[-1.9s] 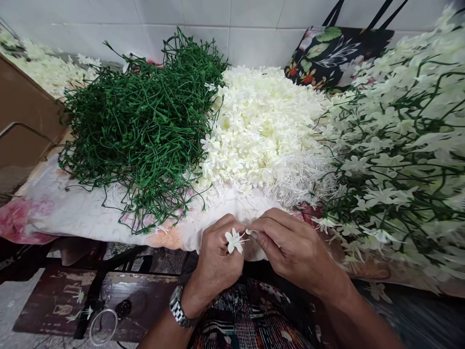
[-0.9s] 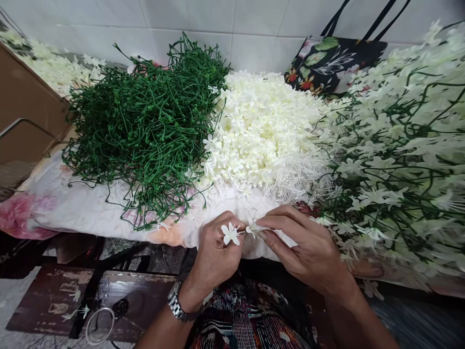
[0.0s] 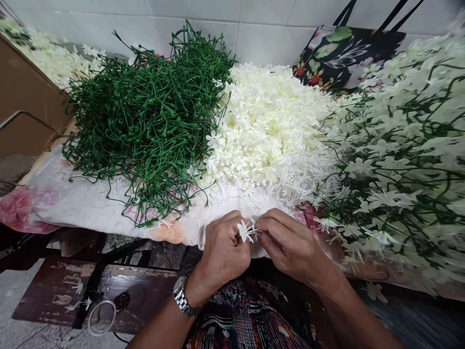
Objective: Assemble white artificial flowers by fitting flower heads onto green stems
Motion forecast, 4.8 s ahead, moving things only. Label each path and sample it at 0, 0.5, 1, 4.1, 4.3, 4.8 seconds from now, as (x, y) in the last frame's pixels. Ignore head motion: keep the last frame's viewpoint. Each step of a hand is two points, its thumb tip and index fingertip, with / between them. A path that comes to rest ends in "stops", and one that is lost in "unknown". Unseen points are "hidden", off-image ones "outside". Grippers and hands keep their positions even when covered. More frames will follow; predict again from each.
thin green forked stem: hidden hidden hidden (235, 223) (219, 215) (229, 204)
left hand: (241, 234)/(242, 246) (244, 233)/(249, 243) (245, 231)/(252, 243) (239, 216)/(232, 217) (235, 213)/(231, 213) (239, 198)/(233, 207)
right hand: (265, 228)/(254, 238) (267, 231)/(258, 235) (265, 228)/(259, 235) (309, 261)/(299, 255) (282, 224)/(271, 229) (259, 187)/(257, 195)

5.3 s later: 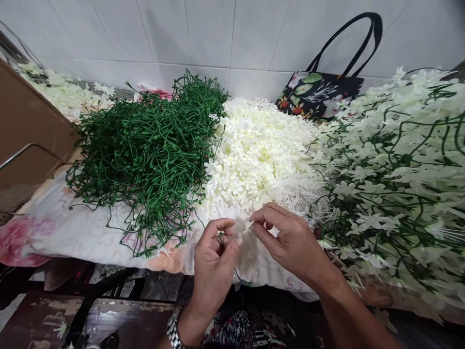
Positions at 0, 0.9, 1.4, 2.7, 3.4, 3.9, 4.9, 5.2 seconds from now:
thin green forked stem: (222, 236) (219, 253) (216, 245) (223, 249) (224, 255) (227, 254) (232, 268) (237, 260)
white flower head: (244, 228) (243, 246) (241, 247) (245, 254) (246, 256) (251, 260) (262, 268) (261, 268)
left hand: (242, 239)/(235, 226) (232, 247)/(237, 253) (236, 246)/(229, 248) (241, 249)/(236, 256) (245, 256)/(243, 262) (257, 257)/(247, 257) (256, 262)/(247, 230) (256, 262)/(253, 245)
right hand: (257, 221)/(251, 228) (266, 233)/(258, 232) (269, 243)/(270, 251) (257, 260)/(246, 259) (255, 254)/(247, 254) (258, 258)/(248, 260) (258, 291)/(255, 242) (266, 262)/(262, 268)

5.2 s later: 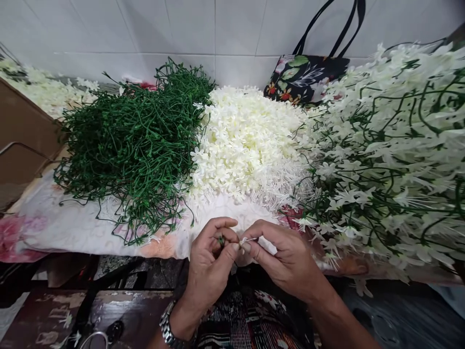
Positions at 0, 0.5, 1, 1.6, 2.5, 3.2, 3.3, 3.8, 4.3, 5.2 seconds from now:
thin green forked stem: (221, 240) (237, 233) (254, 249) (247, 241) (239, 239) (243, 246) (242, 245) (233, 237) (217, 238) (217, 207)
white flower head: (242, 245) (261, 238) (265, 252) (254, 244) (245, 236) (250, 244) (249, 244) (242, 238) (187, 229) (200, 215)
left hand: (238, 241)/(236, 226) (236, 234)/(243, 234) (251, 249)/(265, 258) (245, 241)/(250, 262) (242, 238)/(245, 252) (246, 242)/(249, 263) (243, 242)/(246, 264) (238, 237)/(242, 248) (225, 224)/(211, 225) (227, 217)/(215, 216)
right hand: (247, 239)/(243, 245) (266, 234)/(265, 241) (269, 247)/(267, 256) (255, 237)/(254, 246) (246, 240)/(241, 234) (256, 240)/(251, 248) (255, 241)/(251, 247) (257, 239)/(251, 240) (249, 241)/(242, 239) (256, 215)/(245, 204)

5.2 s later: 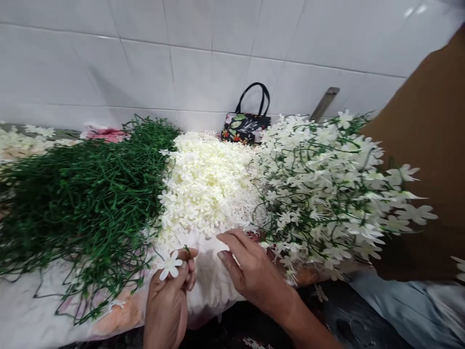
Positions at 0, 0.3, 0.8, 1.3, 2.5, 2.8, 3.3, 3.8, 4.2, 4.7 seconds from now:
thin green forked stem: (186, 251) (178, 253) (188, 257) (202, 247) (193, 269) (191, 263) (194, 267) (192, 267) (195, 283) (174, 267)
white flower head: (169, 264) (167, 261) (194, 251) hidden (179, 269) (177, 273) (180, 289) (163, 278) (187, 317) (141, 294)
white flower head: hidden hidden hidden hidden (208, 268) (211, 268) (206, 276) (202, 283) (205, 275) (185, 273)
left hand: (196, 260)/(186, 260) (192, 254)/(188, 257) (198, 253)/(203, 246) (195, 262)/(201, 265) (209, 264)/(200, 272) (208, 266)/(204, 267) (202, 271)/(196, 288) (196, 267)/(191, 273) (202, 283)/(204, 282) (188, 271)/(179, 274)
right hand: (222, 251)/(213, 241) (223, 242)/(211, 247) (242, 236)/(234, 241) (239, 232)/(238, 243) (216, 265)/(198, 261) (219, 262)/(213, 269) (217, 271)/(210, 278) (209, 277)/(202, 266) (215, 276)/(203, 260) (244, 250)/(235, 253)

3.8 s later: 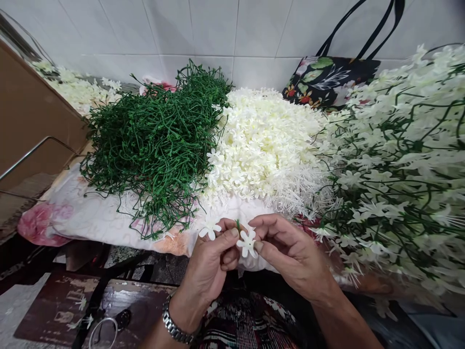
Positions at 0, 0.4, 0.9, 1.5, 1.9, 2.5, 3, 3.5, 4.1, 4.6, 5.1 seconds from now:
thin green forked stem: (238, 226) (239, 241) (220, 221) (253, 224) (244, 224) (243, 229) (243, 234) (244, 240) (253, 246) (251, 242) (248, 240)
white flower head: (209, 227) (230, 267) (191, 233) (237, 224) (224, 228) (214, 236) (212, 242) (218, 251) (228, 262) (237, 256) (237, 250)
white flower head: (247, 243) (250, 237) (232, 229) (260, 236) (256, 235) (255, 242) (252, 245) (255, 242) (264, 245) (256, 238) (254, 234)
left hand: (245, 227)/(235, 231) (246, 243)/(250, 243) (236, 228)/(224, 228) (269, 229)/(255, 233) (262, 232)/(247, 230) (259, 240)/(247, 240) (259, 241)/(250, 242) (256, 242)/(252, 246) (253, 244)/(262, 251) (250, 240)/(259, 250) (247, 238)/(257, 250)
right hand: (254, 240)/(247, 228) (260, 242)/(250, 223) (301, 227)/(288, 227) (270, 225)/(270, 236) (290, 229)/(284, 231) (266, 242)/(263, 247) (262, 248)/(255, 248) (259, 248)/(254, 241) (272, 241)/(272, 251) (266, 240)/(262, 249) (259, 234)/(253, 239)

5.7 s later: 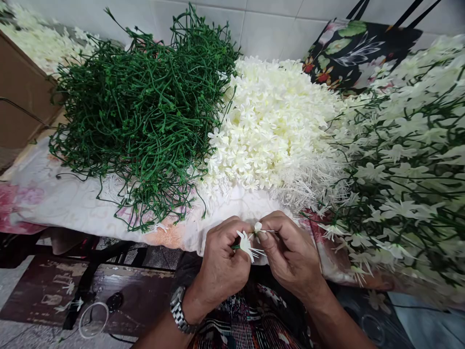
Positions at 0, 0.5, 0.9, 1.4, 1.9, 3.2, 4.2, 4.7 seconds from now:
thin green forked stem: (250, 236) (250, 236) (257, 245) (256, 240) (257, 241) (239, 243) hidden hidden
white flower head: (245, 244) (238, 242) (242, 252) (245, 256) (247, 260) (225, 245) hidden hidden
white flower head: (258, 228) (262, 233) (264, 243) (264, 239) (264, 239) (255, 241) hidden hidden
left hand: (247, 239)/(259, 246) (248, 235)/(256, 248) (253, 240)/(264, 255) (247, 244)/(264, 250) (245, 247)/(264, 246) (249, 236)/(250, 250) (268, 253)/(280, 216) (221, 224)/(234, 222)
right hand: (263, 230)/(258, 237) (264, 240)/(264, 227) (276, 245)/(270, 249) (271, 241)/(266, 245) (272, 242)/(267, 247) (281, 251)/(278, 241) outside unknown

